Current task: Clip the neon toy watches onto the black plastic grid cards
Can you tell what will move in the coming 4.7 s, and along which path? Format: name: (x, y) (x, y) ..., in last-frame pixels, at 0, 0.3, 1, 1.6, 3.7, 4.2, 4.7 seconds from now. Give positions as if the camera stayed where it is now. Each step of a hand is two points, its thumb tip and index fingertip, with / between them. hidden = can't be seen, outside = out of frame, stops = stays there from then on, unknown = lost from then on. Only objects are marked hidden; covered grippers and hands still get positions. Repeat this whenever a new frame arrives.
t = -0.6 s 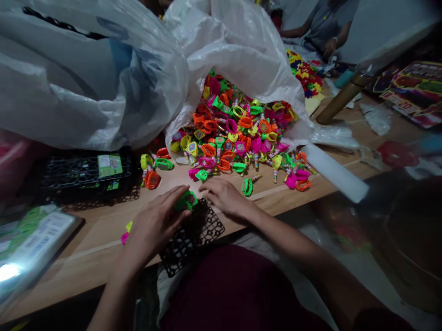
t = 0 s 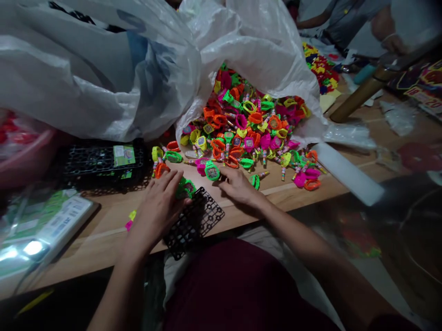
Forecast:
black plastic grid card: (193, 222) (193, 222) (192, 228) (191, 226) (174, 218) (174, 213) (170, 216)
green toy watch: (212, 171) (206, 179) (193, 188) (193, 191) (172, 177) (170, 174) (167, 177)
pink toy watch: (201, 167) (201, 167) (201, 167) (202, 181) hidden hidden hidden
pink toy watch: hidden hidden hidden (203, 163) (203, 163) (203, 163) (201, 177)
left hand: (189, 198)/(183, 175) (190, 198)/(185, 178) (197, 189)/(190, 174) (199, 193)/(190, 169) (144, 209)/(141, 196) (138, 210)/(129, 194) (126, 218)/(116, 197)
right hand: (215, 182)/(211, 181) (203, 192)/(201, 190) (217, 176)/(212, 169) (210, 193)/(198, 188) (184, 212)/(179, 214) (208, 177)/(208, 176) (199, 177)/(201, 177)

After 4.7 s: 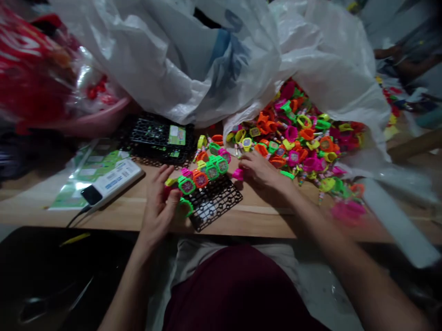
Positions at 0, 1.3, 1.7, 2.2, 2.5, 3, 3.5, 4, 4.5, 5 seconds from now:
black plastic grid card: (213, 201) (215, 203) (215, 201) (217, 198) (218, 200) (222, 200) (220, 199) (226, 200) stops
green toy watch: (221, 165) (222, 165) (224, 165) (225, 166) (225, 164) (229, 164) (228, 165) (230, 163) stops
pink toy watch: (238, 174) (194, 202) (194, 201) hidden hidden hidden hidden hidden hidden hidden
orange toy watch: (277, 163) (271, 174) (238, 188) (201, 201) (219, 197) (224, 196) (224, 192) hidden hidden hidden
orange toy watch: hidden (260, 153) (260, 153) (260, 153) (260, 153) (254, 164) (210, 190) (216, 190) (215, 193) (217, 194)
orange toy watch: hidden hidden hidden hidden hidden hidden (276, 176) (276, 176) (276, 176) (228, 188)
left hand: (179, 190)/(175, 169) (194, 195)/(200, 181) (192, 194)/(195, 175) (194, 192)/(197, 171) (201, 192)/(207, 178) (201, 186)/(201, 167) (200, 187)/(203, 166) (214, 186)/(215, 165) (212, 186)/(214, 172) (210, 186)/(208, 186)
right hand: (240, 173)/(241, 174) (260, 183)/(260, 184) (233, 203)/(232, 198) (210, 210)/(199, 209) (230, 182)/(227, 180) (253, 179)/(256, 172) (218, 201)/(208, 200) (239, 181)/(234, 175) (276, 173)/(270, 175) (229, 201)/(217, 196)

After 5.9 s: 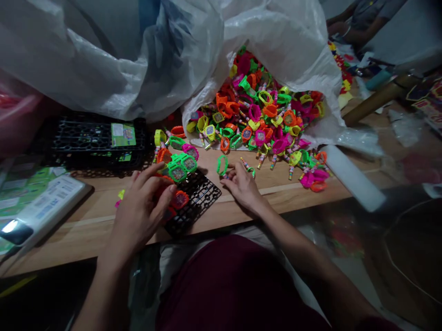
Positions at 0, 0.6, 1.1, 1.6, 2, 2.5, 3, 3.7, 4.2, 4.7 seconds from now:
orange toy watch: (180, 199) (181, 197) (187, 200) (194, 195) hidden hidden hidden hidden hidden hidden
green toy watch: (222, 165) (183, 186) (192, 189) (201, 182) hidden hidden hidden hidden hidden hidden
green toy watch: (252, 172) (252, 172) (253, 176) (204, 176) (199, 183) (199, 185) (210, 185) (211, 188) (210, 189) (206, 189)
yellow toy watch: hidden hidden hidden hidden (267, 147) (257, 157) (208, 172) (212, 178) (211, 179) (208, 180)
orange toy watch: hidden hidden hidden hidden hidden hidden (268, 147) (268, 147) (252, 157) (215, 177)
left hand: (175, 188)/(173, 190) (179, 189)/(175, 180) (187, 182)/(188, 176) (186, 179)/(180, 185) (198, 179)/(198, 172) (191, 176)/(189, 157) (192, 176)/(190, 154) (201, 172)/(202, 153) (200, 171)/(199, 151) (198, 170)/(197, 152)
right hand: (223, 181)/(224, 173) (198, 199)/(183, 192) (251, 165)/(250, 169) (202, 191)/(196, 187) (213, 183)/(206, 182) (258, 168)/(261, 161) (202, 186)/(200, 185) (208, 183)/(203, 184) (245, 171)/(248, 165) (214, 191)/(205, 184)

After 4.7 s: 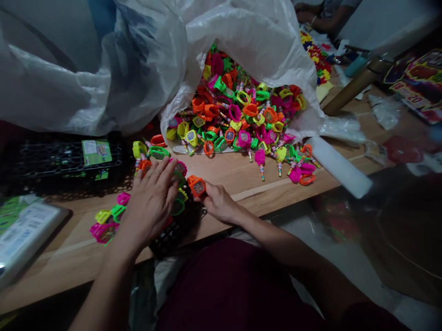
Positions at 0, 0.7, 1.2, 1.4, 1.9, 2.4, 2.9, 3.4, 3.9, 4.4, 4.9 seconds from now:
black plastic grid card: (175, 222) (174, 227) (181, 222) (177, 223) (172, 220) (172, 216) (172, 216) (165, 221) (165, 218) (160, 223) (158, 217)
orange toy watch: hidden hidden hidden hidden hidden (153, 211) (155, 210) (152, 215) (155, 209) (145, 215) (139, 211)
green toy watch: (177, 207) hidden hidden hidden hidden (166, 196) (168, 197) (166, 200) (166, 195) (159, 198) (152, 194)
yellow toy watch: (182, 195) hidden hidden hidden hidden (159, 184) (156, 187) (137, 198) (125, 201) (127, 194) (129, 187)
orange toy watch: (197, 187) (184, 199) (192, 198) (192, 196) (185, 185) (177, 184) (175, 187) (161, 197) (154, 197) (152, 192) (151, 185)
pink toy watch: (260, 157) (258, 159) (193, 179) (187, 186) hidden hidden hidden hidden hidden hidden hidden
green toy watch: hidden hidden hidden hidden hidden (192, 164) (207, 135) (204, 146) (166, 230) (132, 262) (128, 260)
yellow toy watch: (191, 138) (191, 138) (191, 138) (191, 138) (191, 138) (191, 138) (191, 138) (191, 138) (191, 138) (191, 138) (192, 165)
orange toy watch: (209, 149) (209, 149) (209, 149) (209, 149) (208, 150) (221, 189) stops
left hand: (178, 182)/(177, 162) (183, 182)/(176, 158) (182, 184)/(178, 158) (185, 186)/(180, 159) (185, 174)/(183, 160) (135, 196)/(138, 175) (145, 200)/(142, 179) (126, 225)/(131, 199) (137, 218)/(144, 196) (137, 228)/(131, 202) (130, 225)/(124, 201)
right hand: (202, 199)/(192, 193) (259, 172)/(261, 164) (200, 192)/(187, 188) (203, 198)/(188, 195) (210, 146)/(198, 142) (216, 177)/(206, 174) (223, 141)/(219, 137) (210, 168)/(214, 163) (172, 243)/(165, 248) (173, 230)/(174, 231) (182, 175)/(180, 178)

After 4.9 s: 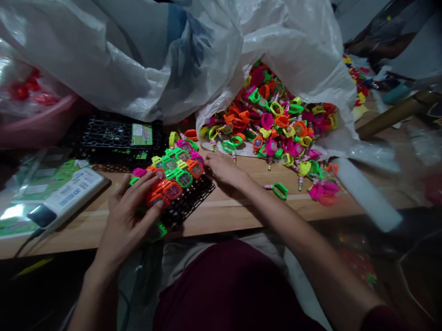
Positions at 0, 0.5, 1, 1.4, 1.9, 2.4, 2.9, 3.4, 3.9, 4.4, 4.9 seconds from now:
black plastic grid card: (186, 200) (178, 203) (184, 197) (184, 199) (192, 194) (195, 193) (194, 195) (197, 193) (199, 194) (199, 195) (202, 192)
orange toy watch: (172, 190) (172, 192) (171, 192) (171, 193) (179, 186) (181, 185) (183, 185) (184, 184) hidden hidden hidden
green toy watch: (184, 178) (184, 181) (183, 181) (183, 180) (190, 174) (192, 174) (193, 176) stops
yellow toy watch: (182, 165) (182, 167) (181, 167) (181, 167) (188, 162) (190, 162) (192, 162) stops
orange toy watch: (195, 168) (194, 171) (194, 171) (193, 171) (201, 165) (202, 165) (205, 167) stops
yellow toy watch: (219, 160) (213, 189) (176, 209) (165, 218) (169, 210) (174, 214) hidden hidden hidden hidden hidden
orange toy watch: (245, 187) (245, 187) (245, 187) (245, 187) (249, 186) (191, 198) (184, 213) (184, 213) (185, 212) stops
green toy watch: (229, 146) (229, 146) (229, 146) (229, 146) (229, 146) (229, 146) (229, 146) (238, 153) (193, 196) (190, 200) (191, 200)
green toy watch: (280, 190) (280, 190) (280, 190) (280, 190) (280, 190) (280, 190) (280, 190) (280, 190) (280, 190) (280, 190) (229, 184)
left hand: (164, 201)/(162, 179) (155, 209)/(151, 183) (153, 210)/(148, 183) (157, 211)/(151, 181) (174, 203)/(168, 177) (171, 201)/(170, 175) (182, 199)/(178, 174) (176, 192)/(173, 169) (176, 194)/(174, 168) (192, 182)/(187, 160) (187, 183)/(183, 161)
right hand: (207, 168)/(205, 170) (217, 194)/(209, 195) (178, 221)/(172, 215) (182, 224)/(165, 223) (257, 196)/(258, 192) (203, 211)/(190, 207) (208, 190)/(203, 190) (232, 172)/(232, 166) (204, 207)/(191, 203) (216, 191)/(212, 185) (235, 201)/(235, 191)

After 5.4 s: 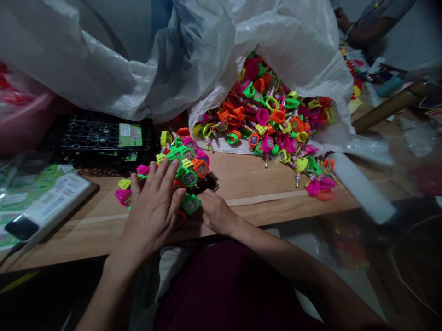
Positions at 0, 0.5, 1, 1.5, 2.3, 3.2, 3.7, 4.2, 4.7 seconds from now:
black plastic grid card: (197, 191) (195, 190) (198, 196) (194, 202) hidden (199, 198) (199, 194) (195, 201) hidden
pink toy watch: (267, 144) (267, 144) (249, 163) (212, 179) (192, 199) (199, 199) hidden hidden hidden
green toy watch: hidden hidden (225, 175) (225, 175) (225, 175) (209, 196) (202, 201) (201, 202) hidden
pink toy watch: hidden hidden (231, 155) (231, 155) (231, 155) (231, 155) (223, 160) (223, 181) hidden
left hand: (183, 189)/(178, 164) (182, 190)/(181, 165) (181, 185)/(179, 166) (183, 191)/(179, 170) (196, 197)/(191, 166) (195, 193)/(201, 168) (201, 190)/(197, 167) (195, 189)/(196, 164) (210, 185)/(204, 159)
right hand: (204, 210)/(192, 209) (263, 153)/(268, 150) (256, 174)/(253, 170) (200, 202)/(208, 199) (204, 208)/(195, 210) (214, 206)/(205, 205) (226, 173)/(224, 168) (206, 199)/(208, 200) (204, 202)/(198, 203)

